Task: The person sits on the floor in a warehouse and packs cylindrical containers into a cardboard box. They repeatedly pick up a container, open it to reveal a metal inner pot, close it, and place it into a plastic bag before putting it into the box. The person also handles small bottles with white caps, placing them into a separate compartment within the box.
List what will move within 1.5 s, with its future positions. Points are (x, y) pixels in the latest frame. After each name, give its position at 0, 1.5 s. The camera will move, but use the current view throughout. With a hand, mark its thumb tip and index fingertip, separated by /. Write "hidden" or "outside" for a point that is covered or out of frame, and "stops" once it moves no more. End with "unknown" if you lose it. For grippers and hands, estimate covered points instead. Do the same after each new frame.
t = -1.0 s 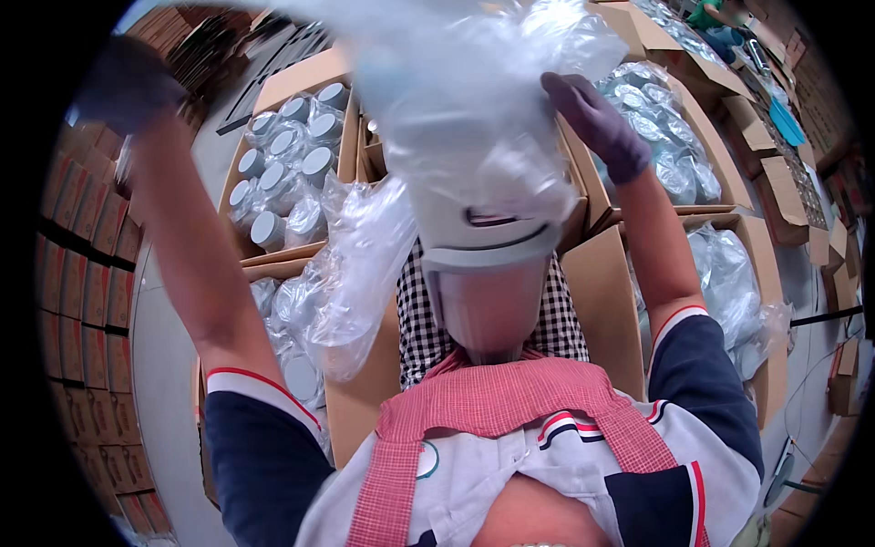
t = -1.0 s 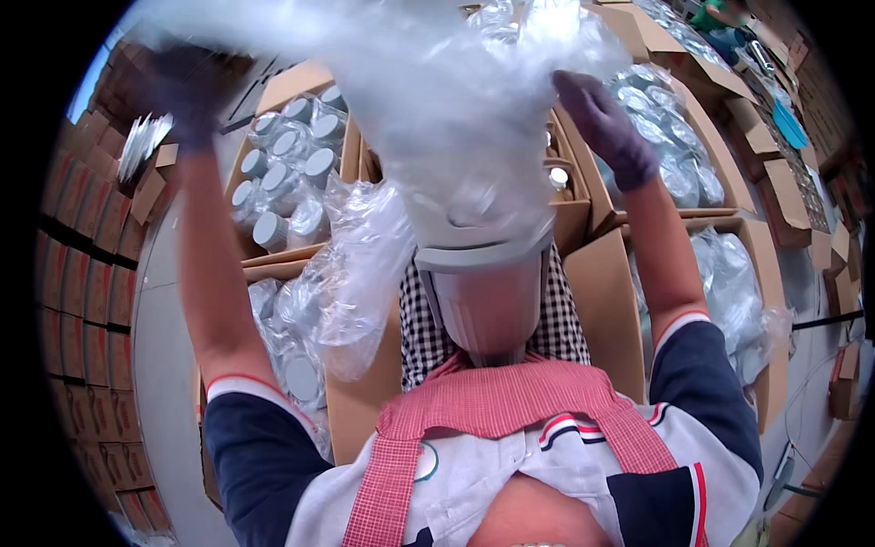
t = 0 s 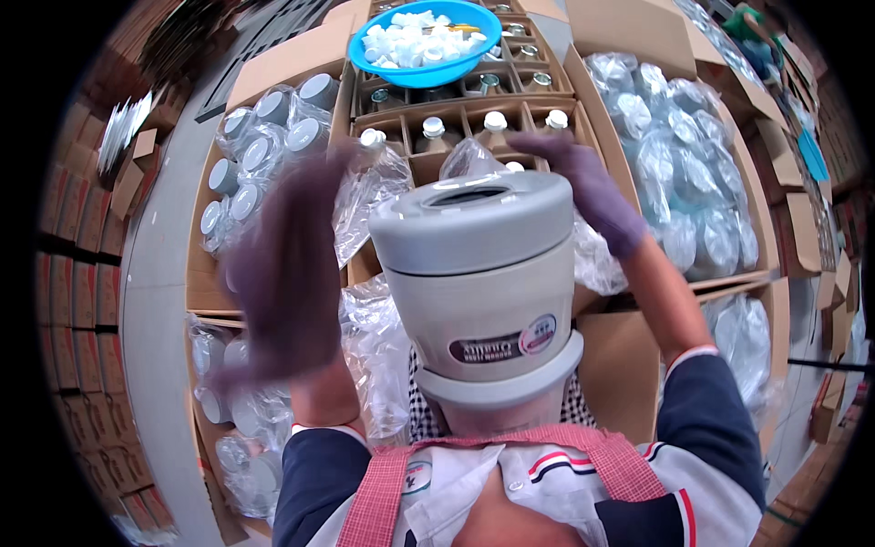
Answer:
left hand: (285, 262)/(407, 162) (439, 154)/(481, 64)
right hand: (544, 160)/(509, 149) (522, 36)/(454, 44)

